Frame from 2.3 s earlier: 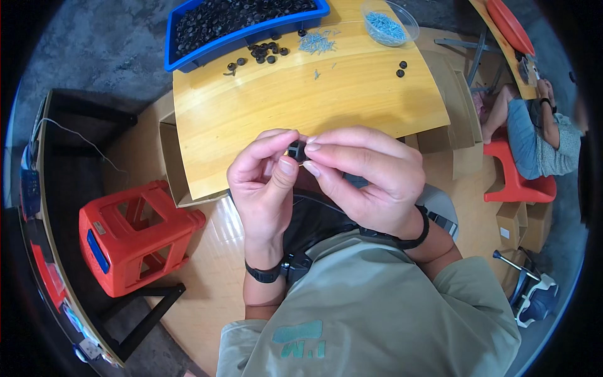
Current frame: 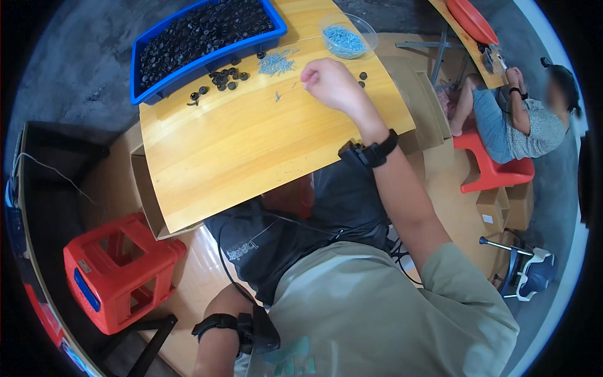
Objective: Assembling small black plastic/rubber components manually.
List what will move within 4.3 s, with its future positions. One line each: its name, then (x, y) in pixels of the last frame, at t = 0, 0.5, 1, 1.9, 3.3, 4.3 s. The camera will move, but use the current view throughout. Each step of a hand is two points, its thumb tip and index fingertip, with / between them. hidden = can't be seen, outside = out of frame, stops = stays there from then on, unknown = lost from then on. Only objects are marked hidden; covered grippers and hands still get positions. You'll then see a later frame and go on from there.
black hollow plastic cap: (204, 90) (204, 90) (204, 90) (245, 135) (197, 144) hidden
black round plastic insert: hidden hidden hidden hidden (200, 129) (247, 140)
small light blue pin: (294, 85) hidden hidden (266, 131) (268, 147) (274, 145)
right hand: (307, 83)/(307, 79) (300, 88)/(301, 86) (292, 98)/(294, 95) (274, 132)/(271, 128) (274, 144)/(273, 142) (284, 143)/(278, 139)

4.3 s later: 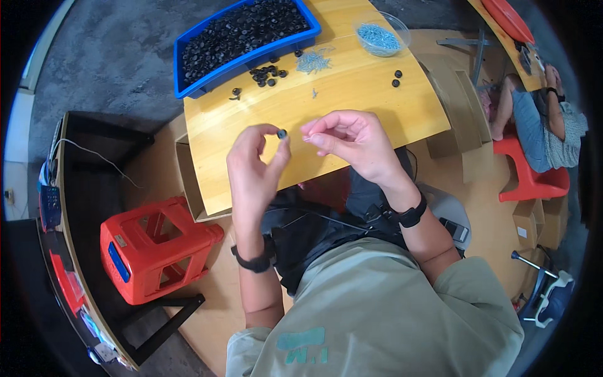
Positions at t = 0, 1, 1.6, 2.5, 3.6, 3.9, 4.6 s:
black hollow plastic cap: hidden hidden (265, 163) (282, 156) (288, 157) (289, 157) (289, 164)
black round plastic insert: (282, 134) (306, 155) (305, 148) (300, 155) (301, 160) (302, 158) (295, 163)
small light blue pin: (305, 139) hidden hidden (298, 156) (297, 163) (298, 161) hidden
left hand: (283, 140)/(273, 134) (306, 169)/(301, 158) (303, 157)/(291, 140) (291, 160)/(280, 137) (286, 168)/(281, 146) (285, 168)/(278, 145) (292, 179)/(271, 156)
right hand: (314, 138)/(309, 134) (308, 162)/(315, 156) (319, 142)/(308, 137) (314, 152)/(306, 144) (313, 160)/(307, 149) (314, 159)/(308, 149) (309, 169)/(305, 161)

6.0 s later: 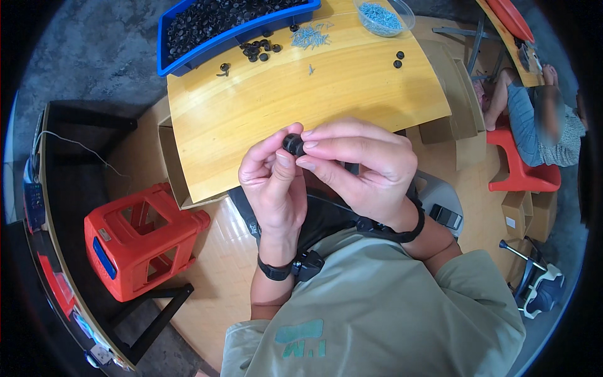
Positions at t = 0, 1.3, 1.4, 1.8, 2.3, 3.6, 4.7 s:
black hollow plastic cap: (291, 143) (288, 139) (282, 143) (207, 155) hidden hidden hidden
left hand: (284, 161)/(278, 134) (279, 150)/(279, 130) (273, 149)/(271, 131) (212, 148)/(213, 133) (220, 149)/(217, 133) (269, 59)/(266, 46) outside
right hand: (308, 159)/(313, 147) (294, 154)/(281, 128) (287, 156)/(274, 129) (259, 148)/(257, 141) (277, 142)/(276, 141) (316, 67)/(316, 69) (309, 68)/(313, 65)

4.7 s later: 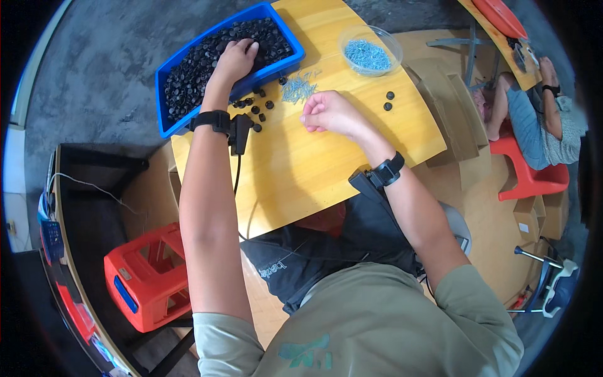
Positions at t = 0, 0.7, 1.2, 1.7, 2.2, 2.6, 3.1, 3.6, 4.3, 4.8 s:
handful of black plastic caps: hidden hidden (256, 39) (253, 74) (250, 115) (257, 131) (252, 134) stops
left hand: (258, 44)/(250, 38) (277, 41)/(267, 38) (268, 31)/(260, 38) (244, 73)/(239, 92) (253, 114)/(243, 120) (248, 128)/(242, 114) (274, 175)/(268, 164) (296, 173)/(287, 164) (287, 176)/(286, 168) (282, 171)/(286, 167)
right hand: (302, 120)/(306, 117) (302, 120)/(307, 118) (301, 121)/(306, 118) (303, 118)/(306, 115) (302, 117)/(307, 115) (302, 117)/(307, 114) (302, 129)/(307, 127) (290, 165)/(289, 162) (296, 170)/(290, 166) (293, 171)/(289, 167)

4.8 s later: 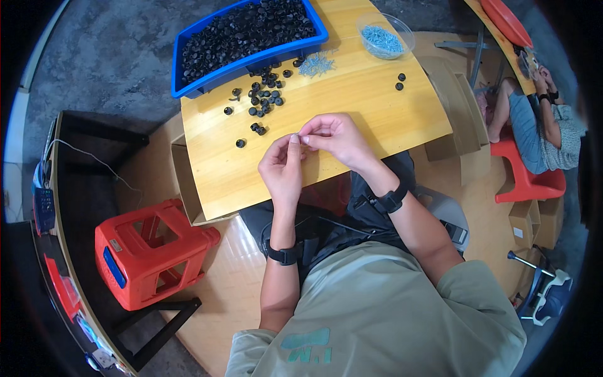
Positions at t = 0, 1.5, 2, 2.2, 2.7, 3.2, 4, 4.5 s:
small light blue pin: (299, 136) hidden hidden (302, 148) hidden hidden (301, 150) hidden
black round plastic insert: hidden hidden hidden hidden hidden (260, 112) (297, 154) (300, 157)
left hand: (294, 137)/(297, 135) (293, 143)/(291, 139) (307, 152)/(302, 148) (304, 150)/(301, 148) (277, 135)/(273, 139) (264, 114)/(258, 112) (302, 160)/(292, 147) (306, 162)/(297, 151)
right hand: (305, 138)/(301, 134) (323, 128)/(316, 123) (319, 144)/(317, 139) (311, 149)/(309, 147) (318, 131)/(317, 129) (319, 128)/(318, 128) (310, 150)/(304, 147) (314, 155)/(313, 152)

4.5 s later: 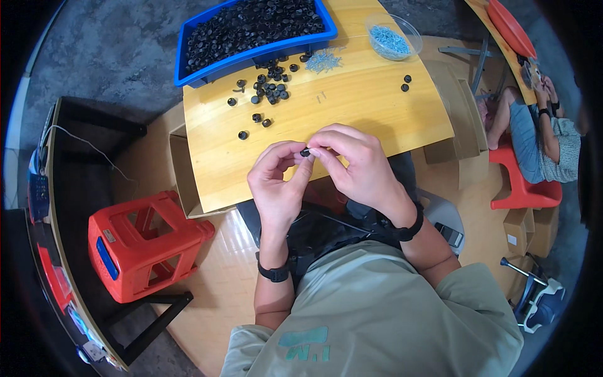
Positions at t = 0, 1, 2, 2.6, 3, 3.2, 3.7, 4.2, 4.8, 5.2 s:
small light blue pin: hidden hidden (245, 157) (269, 156) (294, 164) (317, 169) hidden hidden hidden hidden
black round plastic insert: (305, 152) (317, 150) (245, 157) (269, 157) (290, 166) (311, 170) stops
black hollow plastic cap: (267, 123) (267, 123) (269, 120) (291, 150) (324, 153) (329, 159) (320, 167) (318, 168) (315, 170) (317, 173)
left hand: (311, 157)/(302, 146) (318, 158)/(312, 148) (239, 162)/(249, 154) (261, 162)/(274, 150) (279, 172)/(294, 158) (308, 177)/(312, 160) (317, 176)/(310, 158) (317, 174)/(308, 159) (313, 176)/(306, 160) (319, 181)/(314, 163)
right hand: (320, 150)/(319, 147) (327, 145)/(319, 139) (268, 128)/(278, 118) (298, 159)/(291, 141) (327, 166)/(324, 144) (336, 172)/(335, 150) (326, 179)/(329, 159) (327, 178)/(327, 161) (325, 181)/(323, 164) (324, 182)/(324, 167)

